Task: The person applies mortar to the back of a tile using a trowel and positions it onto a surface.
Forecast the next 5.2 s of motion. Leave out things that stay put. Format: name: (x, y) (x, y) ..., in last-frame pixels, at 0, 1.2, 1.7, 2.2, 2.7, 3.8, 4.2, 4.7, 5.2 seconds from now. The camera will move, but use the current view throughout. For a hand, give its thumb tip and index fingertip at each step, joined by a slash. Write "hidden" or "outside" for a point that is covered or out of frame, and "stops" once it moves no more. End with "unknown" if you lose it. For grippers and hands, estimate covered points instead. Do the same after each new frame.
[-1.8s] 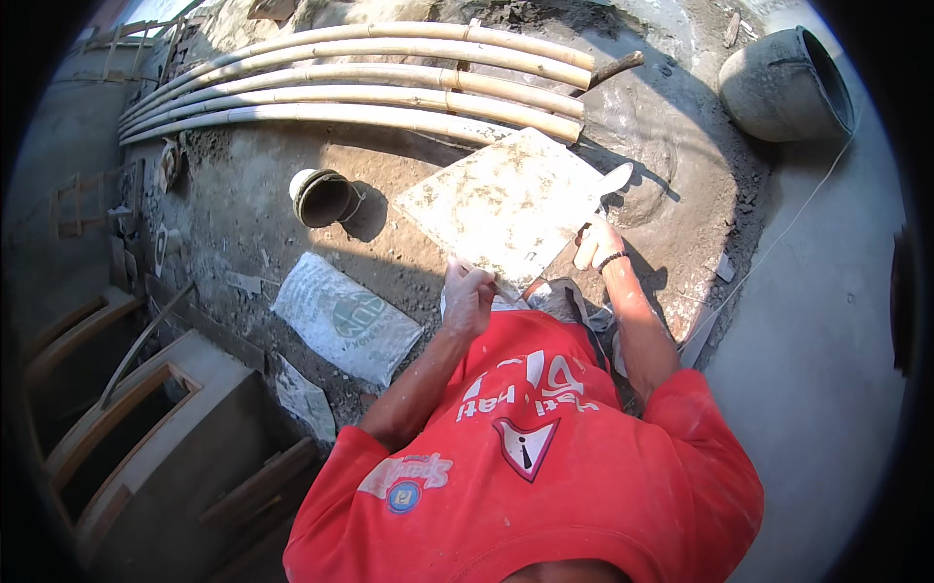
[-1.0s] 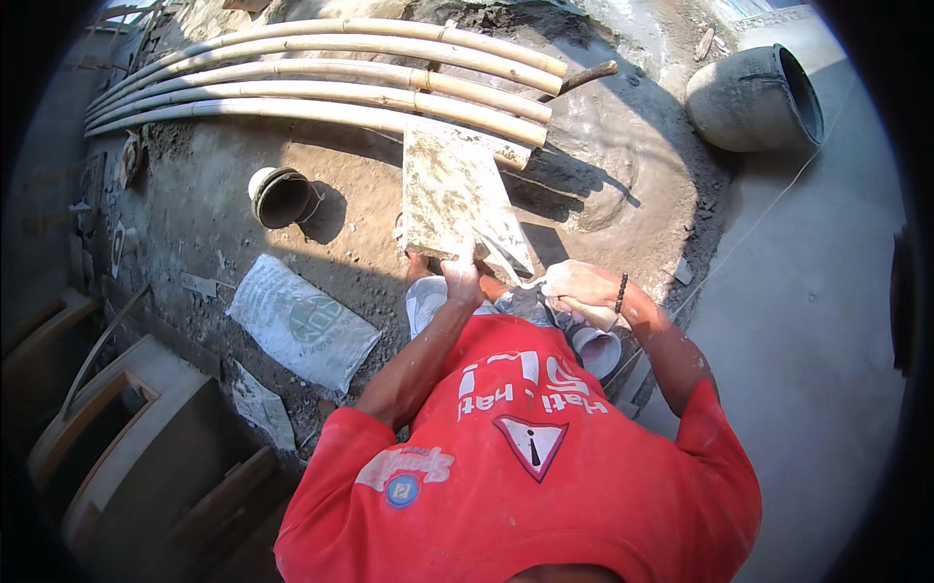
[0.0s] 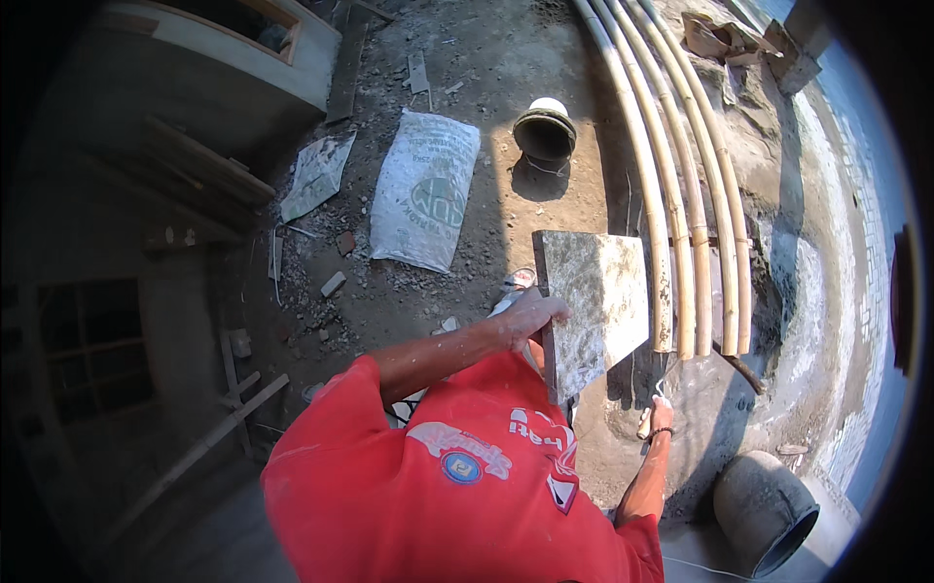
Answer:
metal trowel: (664, 380) (560, 242) (439, 133) (408, 117) hidden hidden hidden outside outside
short pale mortar-stained board: (591, 303) (338, 324) (295, 256) (271, 178) (272, 127) (303, 90) (303, 90) (303, 90) hidden
left hand: (569, 310)/(567, 313) (343, 332)/(356, 325) (297, 264)/(307, 257) (271, 183)/(278, 181) (303, 120)/(315, 129) (375, 8)/(376, 14) outside outside outside
right hand: (654, 398)/(652, 401) (567, 252)/(578, 258) (456, 133)/(464, 132) (409, 117)/(418, 117) (412, 87)/(417, 90) outside outside outside outside

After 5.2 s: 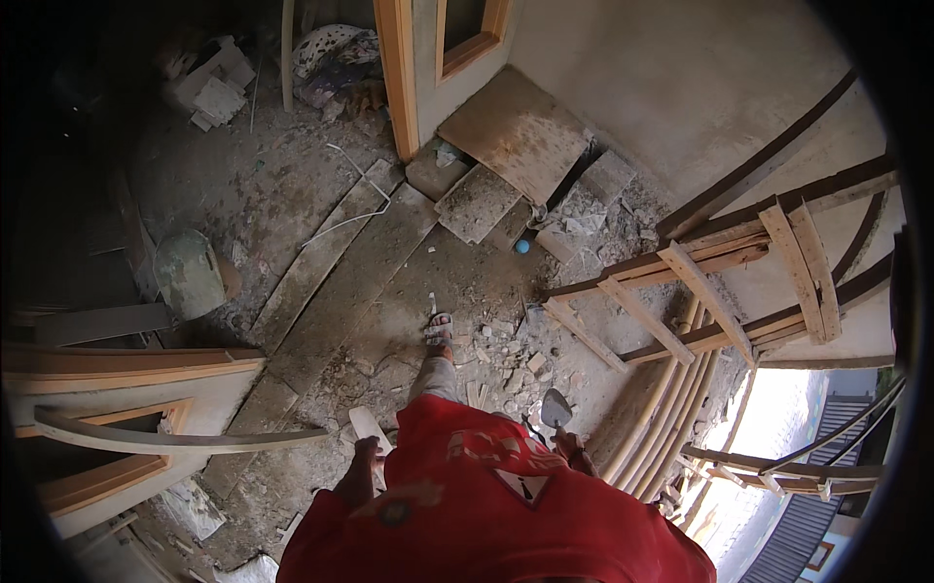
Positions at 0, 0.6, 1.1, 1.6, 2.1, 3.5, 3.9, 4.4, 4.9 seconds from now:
metal trowel: (556, 412) (551, 267) (537, 249) (542, 242) hidden (491, 177) (461, 235) (449, 185) (433, 200)
large stained plywood sheet: (514, 131) (514, 131) (514, 131) (503, 159) (510, 155) (508, 148) (503, 147) (509, 149) (497, 150)
left hand: (372, 435)/(370, 436) (444, 205)/(439, 212) (527, 221)/(524, 229) (520, 212)/(513, 220) (539, 195)/(532, 203) (535, 179)/(534, 191) (531, 170)/(533, 183) stops
right hand: (546, 440)/(551, 432) (545, 286)/(544, 291) (543, 265)/(542, 270) (538, 255)/(538, 259) (543, 233)/(547, 232) (489, 189)/(488, 183) (485, 235)/(477, 231) (470, 193)/(466, 189) (463, 211)/(457, 206)

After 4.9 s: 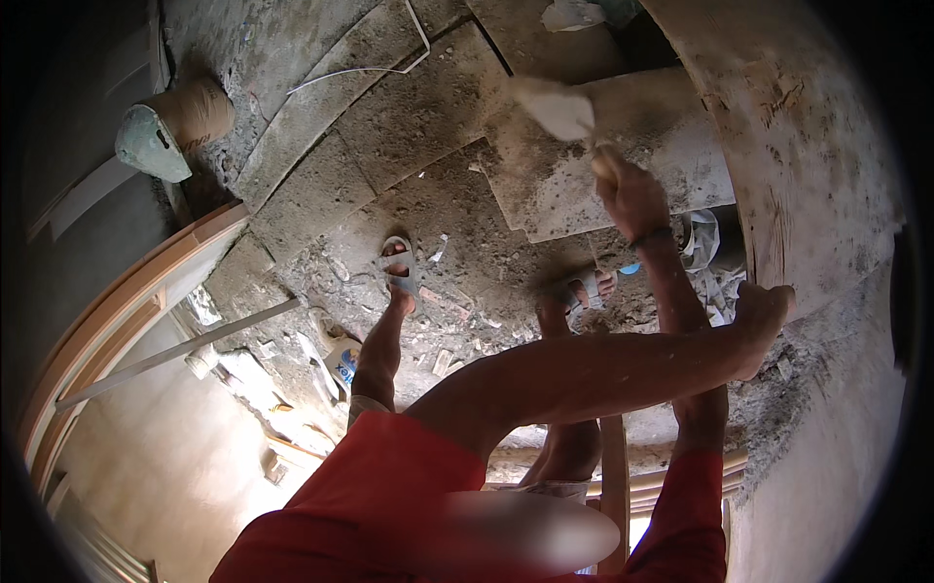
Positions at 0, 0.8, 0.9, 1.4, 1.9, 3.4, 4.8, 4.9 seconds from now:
metal trowel: (562, 114) (556, 216) (555, 239) (593, 242) (565, 268) (562, 29) outside outside
large stained plywood sheet: (795, 143) (801, 164) (820, 177) (807, 171) (798, 160) (769, 93) stops
left hand: (789, 307)/(769, 309) (800, 318)/(778, 318) (795, 312)/(771, 311) (795, 315)/(775, 317) (776, 299)/(750, 287) (463, 277)/(475, 267) (421, 242)/(439, 239) (420, 242)/(438, 239)
right hand: (610, 189)/(609, 162) (618, 246)/(610, 224) (602, 265)/(595, 244) (638, 271)/(634, 248) (615, 290)/(615, 267) (560, 66)/(566, 70) (427, 18)/outside (434, 33)/(448, 23)

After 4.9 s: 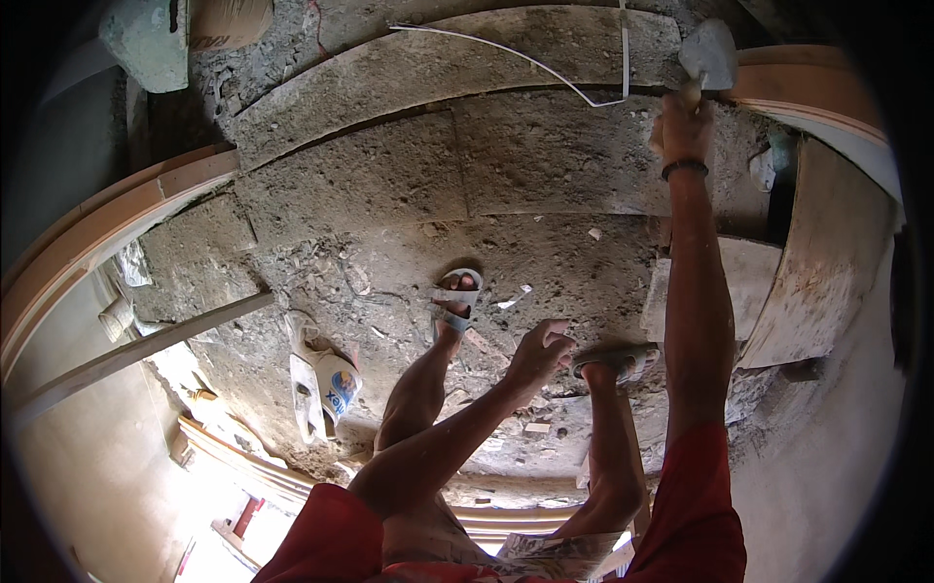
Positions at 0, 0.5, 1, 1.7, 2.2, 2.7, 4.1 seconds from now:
metal trowel: (706, 61) (547, 222) (510, 196) (476, 148) (509, 165) (548, 188) (828, 305)
long mortar-covered plank: (460, 157) (460, 157) (392, 167) (387, 172) (358, 205) (350, 209) (375, 276)
left hand: (570, 339)/(566, 326) (440, 282)/(453, 269) (384, 217)/(386, 212) (375, 232)/(396, 218) (307, 247)/(325, 241) (315, 256)/(324, 240) (327, 412)/(344, 370)
right hand: (664, 102)/(677, 100) (522, 276)/(531, 272) (501, 250)/(509, 242) (466, 186)/(478, 175) (483, 212)/(497, 201) (525, 238)/(542, 229) (774, 379)/(785, 333)

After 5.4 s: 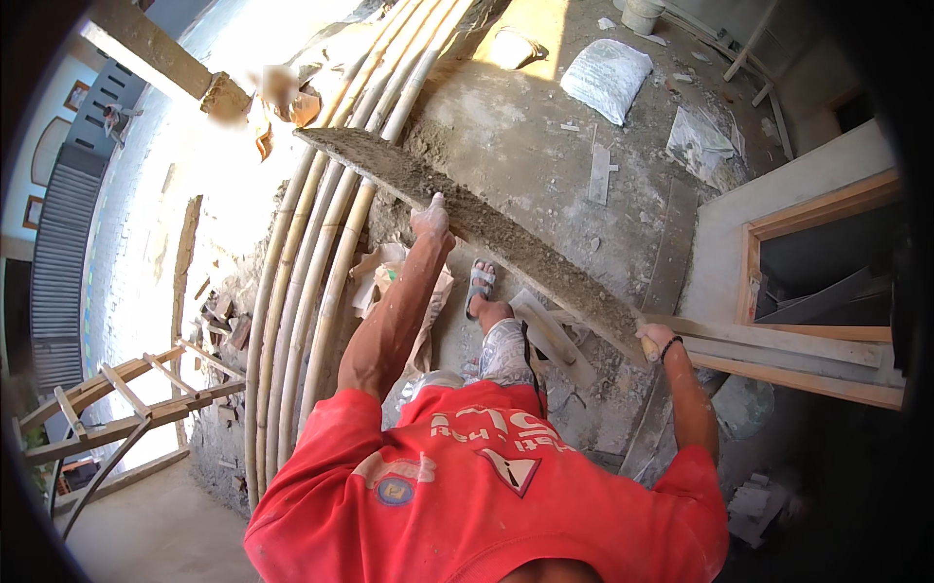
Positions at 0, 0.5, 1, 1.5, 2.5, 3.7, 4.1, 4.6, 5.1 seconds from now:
metal trowel: (641, 325) (639, 262) (666, 196) (671, 80) outside outside outside outside outside
long mortar-covered plank: (479, 230) (483, 177) (506, 96) (506, 1) outside stops
left hand: (438, 195)/(428, 197) (448, 153)/(448, 158) (475, 75)/(476, 81) outside outside outside stops
right hand: (636, 334)/(638, 334) (635, 273)/(639, 281) (653, 213)/(652, 215) (663, 93)/(665, 97) outside outside outside outside outside

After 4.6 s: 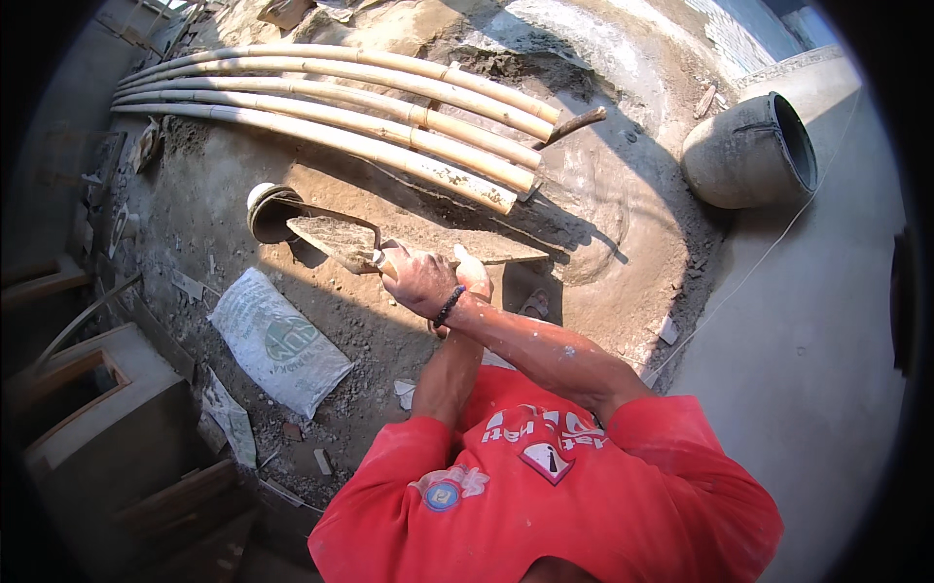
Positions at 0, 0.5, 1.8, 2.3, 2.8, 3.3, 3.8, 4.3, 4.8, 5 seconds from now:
metal trowel: (339, 242) (392, 257) (555, 291) (584, 341) (566, 293) (561, 352) (565, 290) (529, 340) (520, 323) (525, 360)
long mortar-covered plank: (423, 248) (452, 268) (508, 320) (518, 305) (520, 321) (522, 311) (512, 326) (508, 322) (499, 333) (496, 318)
left hand: (447, 263)/(463, 264) (481, 266)/(495, 264) (499, 345)/(504, 333) (528, 340)/(528, 327) (521, 352)/(523, 344) (538, 349)/(535, 335) (527, 356)/(521, 342) (520, 365)/(505, 348) (513, 367)/(496, 348) (513, 355)/(497, 341)
right hand: (386, 278)/(389, 256) (444, 291)/(454, 281) (583, 346)/(584, 331) (631, 395)/(627, 370) (591, 327)/(590, 318) (607, 390)/(601, 372) (592, 329)/(591, 325) (563, 358)/(564, 369) (562, 337)/(565, 342) (575, 358)/(571, 355)

